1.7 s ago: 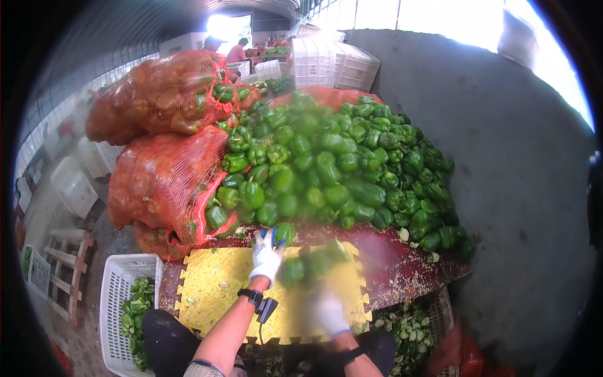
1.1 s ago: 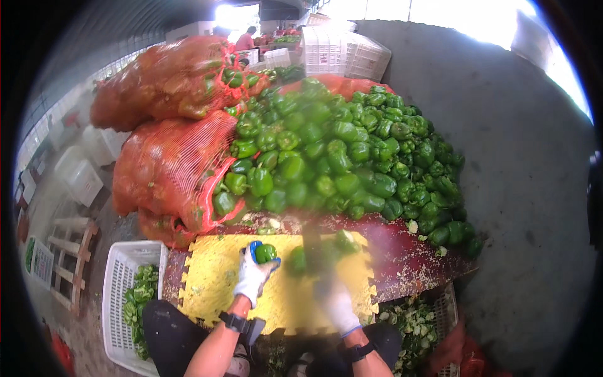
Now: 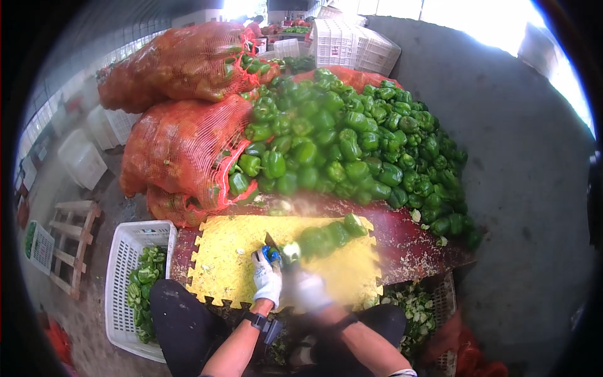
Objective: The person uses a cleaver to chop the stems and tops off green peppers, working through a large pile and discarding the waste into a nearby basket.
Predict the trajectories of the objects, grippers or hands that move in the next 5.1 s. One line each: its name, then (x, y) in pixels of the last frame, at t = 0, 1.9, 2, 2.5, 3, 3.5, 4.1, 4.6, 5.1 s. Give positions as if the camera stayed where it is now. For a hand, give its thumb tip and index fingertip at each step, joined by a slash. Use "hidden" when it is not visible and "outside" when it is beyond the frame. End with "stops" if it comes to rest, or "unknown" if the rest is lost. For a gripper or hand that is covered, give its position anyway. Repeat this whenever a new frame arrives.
cleaver: (276, 250) (267, 256) (266, 256) (256, 262) (309, 240) (311, 229) (269, 252) (257, 256) (248, 254)
green pepper: (272, 254) (255, 266) (254, 267) (260, 262) (285, 255) stops
green pepper: (237, 184) (237, 184) (237, 184) (237, 184) (237, 184) (235, 174) (254, 260) (254, 265) (248, 260)
left hand: (277, 258)/(264, 248) (256, 267)/(242, 249) (255, 266)/(241, 250) (258, 270)/(245, 254) (271, 217)/(258, 196) (253, 188)/(250, 166) (263, 270)/(243, 251) (263, 272)/(245, 256) (251, 268)/(237, 254)
right hand: (293, 276)/(293, 268) (295, 277)/(289, 270) (295, 277)/(288, 270) (279, 286)/(278, 278) (318, 274)/(324, 253) (318, 266)/(325, 254) (295, 279)/(294, 264) (280, 276)/(276, 268) (261, 274)/(264, 263)

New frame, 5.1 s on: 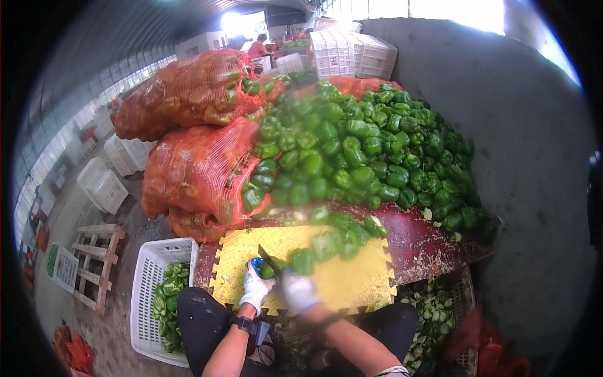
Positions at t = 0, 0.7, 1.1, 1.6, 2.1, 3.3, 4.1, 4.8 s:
cleaver: (270, 262) hidden hidden hidden (301, 255) (320, 255) (315, 254) (310, 254)
green pepper: (270, 269) (306, 251) (306, 251) (306, 251) hidden hidden hidden hidden
green pepper: (252, 198) (254, 193) (255, 191) (266, 215) (281, 274) hidden hidden hidden
green pepper: hidden hidden hidden (255, 193) (255, 193) (255, 193) (260, 192) (283, 266)
left hand: (274, 276)/(260, 263) (272, 204)/(262, 188) (263, 214)/(264, 194) (276, 234)/(271, 214) (293, 285)/(271, 263) (304, 239)/(291, 216) (270, 210)/(269, 191) (292, 276)/(287, 265)
right hand: (283, 281)/(286, 271) (328, 276)/(330, 270) (326, 275)/(327, 267) (327, 275)/(328, 267) (323, 279)/(324, 269) (332, 272)/(335, 264) (333, 275)/(333, 264) (330, 278)/(331, 269)

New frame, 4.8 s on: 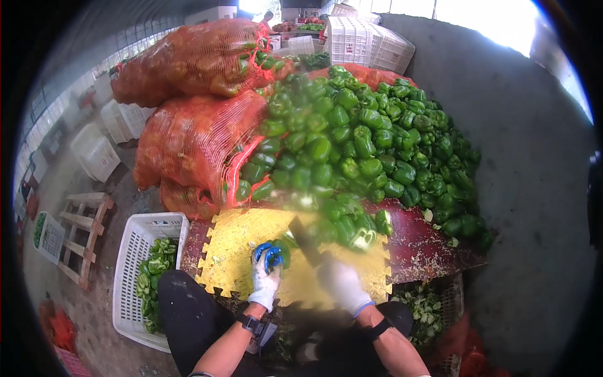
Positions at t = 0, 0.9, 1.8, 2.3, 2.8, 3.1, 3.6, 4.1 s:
cleaver: (305, 241) (275, 252) hidden hidden (293, 241) (292, 245) (285, 249) hidden
green pepper: (277, 253) (279, 254) (302, 248) (302, 248) hidden hidden hidden hidden
green pepper: (253, 172) (253, 172) (248, 166) (275, 206) (273, 253) (278, 256) (278, 258) (299, 238)
left hand: (284, 263)/(279, 251) (279, 266)/(275, 257) (261, 182)/(249, 160) (288, 224)/(263, 192) (278, 256)/(269, 247) (278, 256)/(271, 247) (274, 256)/(267, 247) (246, 194)/(240, 175)
right hand: (324, 269)/(326, 259) (296, 277)/(294, 265) (325, 274)/(329, 265) (324, 270)/(327, 264) (320, 267)/(320, 256) (314, 267)/(313, 256) (303, 277)/(303, 261) (322, 266)/(326, 256)

